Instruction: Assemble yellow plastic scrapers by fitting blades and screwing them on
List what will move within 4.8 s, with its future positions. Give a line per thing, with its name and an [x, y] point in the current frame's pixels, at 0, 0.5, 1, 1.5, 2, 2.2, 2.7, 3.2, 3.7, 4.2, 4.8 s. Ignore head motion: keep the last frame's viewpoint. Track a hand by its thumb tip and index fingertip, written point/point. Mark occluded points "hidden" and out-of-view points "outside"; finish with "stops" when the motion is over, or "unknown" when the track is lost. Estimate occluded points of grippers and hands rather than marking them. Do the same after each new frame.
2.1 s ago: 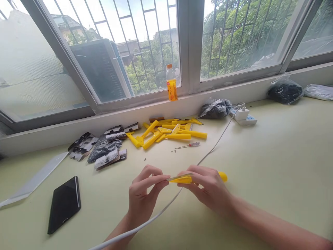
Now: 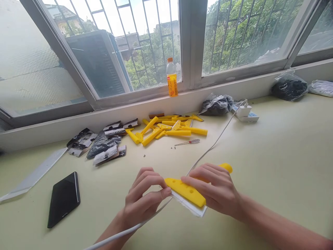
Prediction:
yellow plastic scraper with blade: [193, 189] [193, 190] [194, 191] [194, 192] [193, 191] [192, 190] [190, 190] [189, 192] [190, 193] [191, 196] [192, 183]
left hand: [167, 191]/[171, 193] [166, 191]/[169, 192] [163, 191]/[167, 191] [163, 193]/[168, 193] [160, 193]/[167, 194] [160, 193]/[167, 194] [173, 202]/[177, 197] [169, 201]/[175, 200] [171, 202]/[177, 201] [176, 208]/[180, 196] [177, 192]/[181, 189]
right hand: [193, 185]/[184, 182] [194, 186]/[184, 183] [196, 184]/[186, 184] [196, 185]/[185, 184] [194, 186]/[184, 184] [195, 186]/[183, 183] [189, 189]/[179, 185] [188, 189]/[179, 186] [189, 190]/[180, 187] [192, 194]/[180, 190] [181, 191]/[185, 193]

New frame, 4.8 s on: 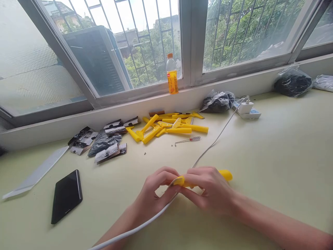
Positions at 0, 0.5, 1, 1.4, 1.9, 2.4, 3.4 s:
yellow plastic scraper with blade: [193, 181] [190, 177] [193, 172] [190, 179] [189, 181] [193, 178] [195, 176]
left hand: [177, 189]/[181, 186] [177, 181]/[174, 185] [164, 161]/[167, 158] [172, 144]/[173, 143] [171, 145]/[172, 148] [181, 182]/[185, 182] [185, 198]/[189, 179]
right hand: [181, 188]/[185, 190] [181, 182]/[189, 186] [185, 177]/[187, 177] [189, 184]/[186, 181] [188, 185]/[187, 184] [189, 180]/[187, 178] [191, 178]/[189, 176]

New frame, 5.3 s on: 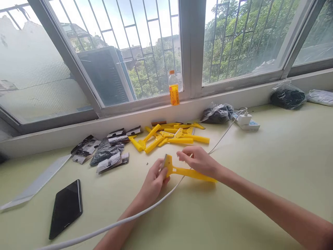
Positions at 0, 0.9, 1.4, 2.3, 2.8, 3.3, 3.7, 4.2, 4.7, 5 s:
yellow plastic scraper with blade: [183, 172] [171, 166] [167, 161] [170, 160] [170, 160] [173, 161] [174, 161] [174, 162] [169, 160] [162, 154]
tiny metal screw: [177, 153] [169, 160] hidden hidden hidden hidden hidden hidden hidden hidden
left hand: [170, 167]/[170, 167] [165, 165]/[165, 163] [161, 166]/[163, 163] [163, 168]/[165, 161] [163, 168]/[166, 160] [163, 168]/[166, 160] [163, 169]/[165, 160] [162, 168]/[165, 161] [159, 163]/[159, 160] [153, 159]/[152, 158]
right hand: [178, 156]/[182, 164] [172, 158]/[172, 162] [168, 163]/[167, 166] [171, 162]/[169, 168] [168, 161]/[169, 166] [168, 161]/[171, 164] [167, 161]/[169, 160] [167, 161]/[170, 163] [174, 153]/[175, 151] [195, 148]/[196, 149]

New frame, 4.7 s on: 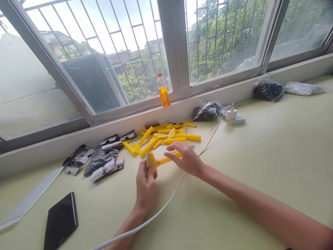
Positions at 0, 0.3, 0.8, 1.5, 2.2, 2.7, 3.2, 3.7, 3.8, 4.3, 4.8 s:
yellow plastic scraper with blade: [163, 160] [156, 156] [155, 158] [156, 158] [156, 158] [156, 157] stops
small screwdriver: [187, 148] [183, 147] [164, 157] [163, 162] stops
left hand: [154, 164]/[154, 162] [147, 162]/[146, 161] [149, 162]/[148, 161] stops
right hand: [167, 153]/[169, 152] [189, 146]/[190, 148] [171, 159]/[170, 161] [167, 165]/[167, 169] [167, 166]/[167, 169] [165, 168]/[169, 173] [165, 163]/[168, 167] [163, 165]/[171, 173] [164, 165]/[167, 169] stops

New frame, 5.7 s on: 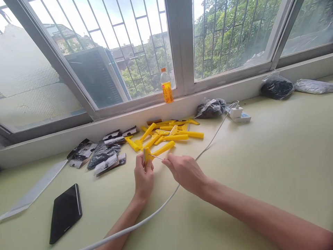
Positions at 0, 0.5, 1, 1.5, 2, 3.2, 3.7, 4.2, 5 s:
left hand: [152, 159]/[150, 158] [152, 160]/[150, 158] [150, 160]/[149, 158] [150, 162]/[149, 157] [152, 163]/[152, 158] [153, 164]/[156, 156] [155, 165]/[158, 156] [156, 165]/[158, 158] [157, 162]/[156, 159]
right hand: [164, 161]/[171, 166] [165, 161]/[173, 168] [165, 158]/[171, 170] [164, 164]/[170, 172] [166, 166]/[174, 171] [167, 162]/[175, 168] [170, 165]/[175, 170] [169, 164]/[176, 169] [163, 158]/[169, 165]

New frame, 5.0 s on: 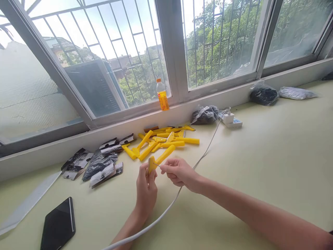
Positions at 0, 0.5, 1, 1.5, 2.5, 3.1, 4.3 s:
yellow plastic scraper with blade: [159, 159] [160, 158] [168, 165] stops
small screwdriver: [164, 169] [171, 155] [168, 161] stops
tiny metal screw: hidden hidden [142, 170] [142, 167] [153, 149] [161, 145] [161, 144]
left hand: [154, 170]/[153, 167] [155, 172]/[159, 169] [167, 180]/[166, 177] [140, 168]/[141, 166] [155, 149]/[153, 149] [164, 145]/[162, 145] [164, 144]/[161, 144]
right hand: [159, 166]/[166, 173] [169, 154]/[168, 157] [168, 169]/[167, 160] [172, 168]/[168, 160] [170, 169]/[167, 160] stops

